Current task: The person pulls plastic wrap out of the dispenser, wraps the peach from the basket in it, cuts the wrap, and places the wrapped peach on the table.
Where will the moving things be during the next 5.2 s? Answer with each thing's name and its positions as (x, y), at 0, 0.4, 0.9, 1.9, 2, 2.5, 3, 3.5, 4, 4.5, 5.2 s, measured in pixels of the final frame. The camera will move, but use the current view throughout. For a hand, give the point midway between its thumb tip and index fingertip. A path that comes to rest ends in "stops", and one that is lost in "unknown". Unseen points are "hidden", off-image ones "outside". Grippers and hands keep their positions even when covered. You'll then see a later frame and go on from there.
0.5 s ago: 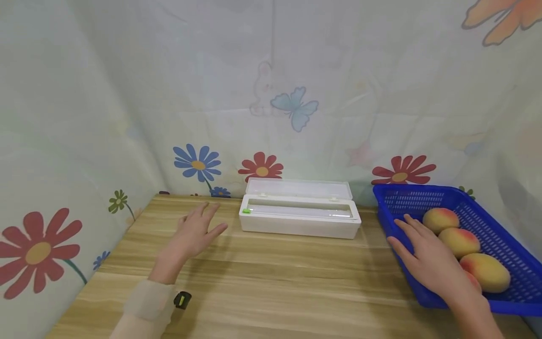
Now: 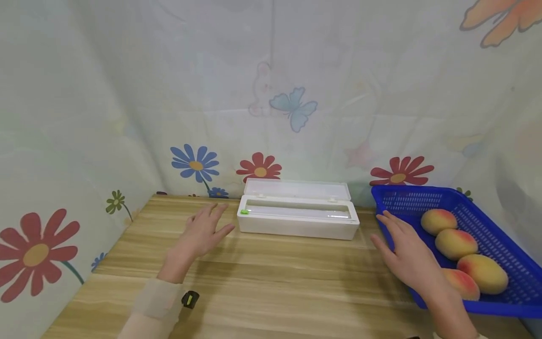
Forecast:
left hand: (236, 213) (246, 210) (251, 207) (257, 202) (257, 202) (258, 203) (259, 204) (260, 204) (261, 206) (260, 205) (260, 201)
right hand: (375, 224) (365, 222) (354, 217) (346, 209) stops

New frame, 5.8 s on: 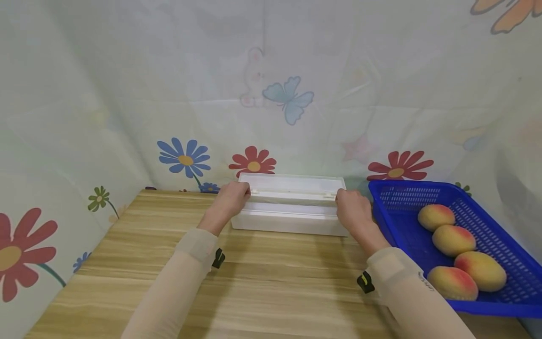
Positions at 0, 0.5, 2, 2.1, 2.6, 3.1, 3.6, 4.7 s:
left hand: (253, 195) (254, 194) (252, 190) (252, 190) (252, 188) (252, 186) (252, 184) (251, 180)
right hand: (342, 201) (343, 199) (347, 196) (347, 196) (349, 194) (349, 192) (350, 190) (353, 189)

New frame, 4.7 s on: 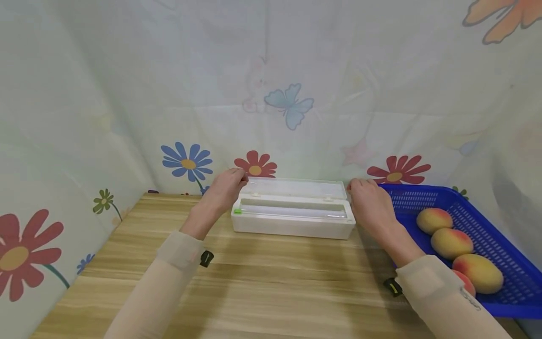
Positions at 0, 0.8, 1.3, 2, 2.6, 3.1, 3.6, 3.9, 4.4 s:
right hand: (352, 192) (354, 189) (354, 191) (358, 187) (361, 184) (364, 182) stops

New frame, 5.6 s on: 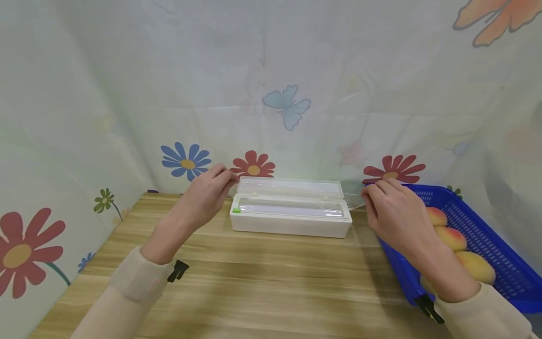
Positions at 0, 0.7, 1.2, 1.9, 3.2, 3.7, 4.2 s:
clear plastic wrap: (296, 193) (295, 195) (295, 201) (295, 208) (297, 215) (297, 222) (297, 226)
left hand: (243, 184) (241, 186) (240, 198) (238, 207) (238, 219) (237, 232) (237, 239)
right hand: (367, 195) (368, 199) (367, 211) (368, 222) (371, 233) (372, 246) (371, 249)

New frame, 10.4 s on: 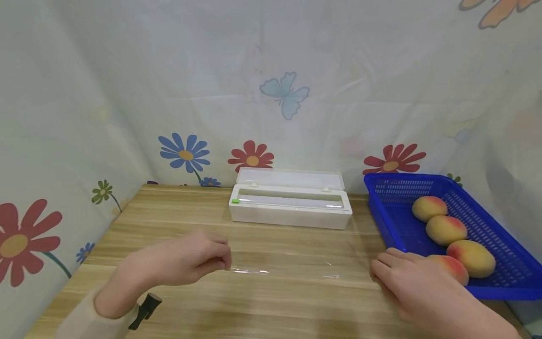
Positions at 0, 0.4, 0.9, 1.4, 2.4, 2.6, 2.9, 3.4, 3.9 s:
clear plastic wrap: (296, 236) (294, 247) (292, 253) (290, 256) stops
left hand: (233, 267) (231, 284) (232, 292) (228, 297) (232, 304) (232, 304) (231, 306) stops
right hand: (377, 281) (371, 300) (363, 312) (360, 316) (350, 325) stops

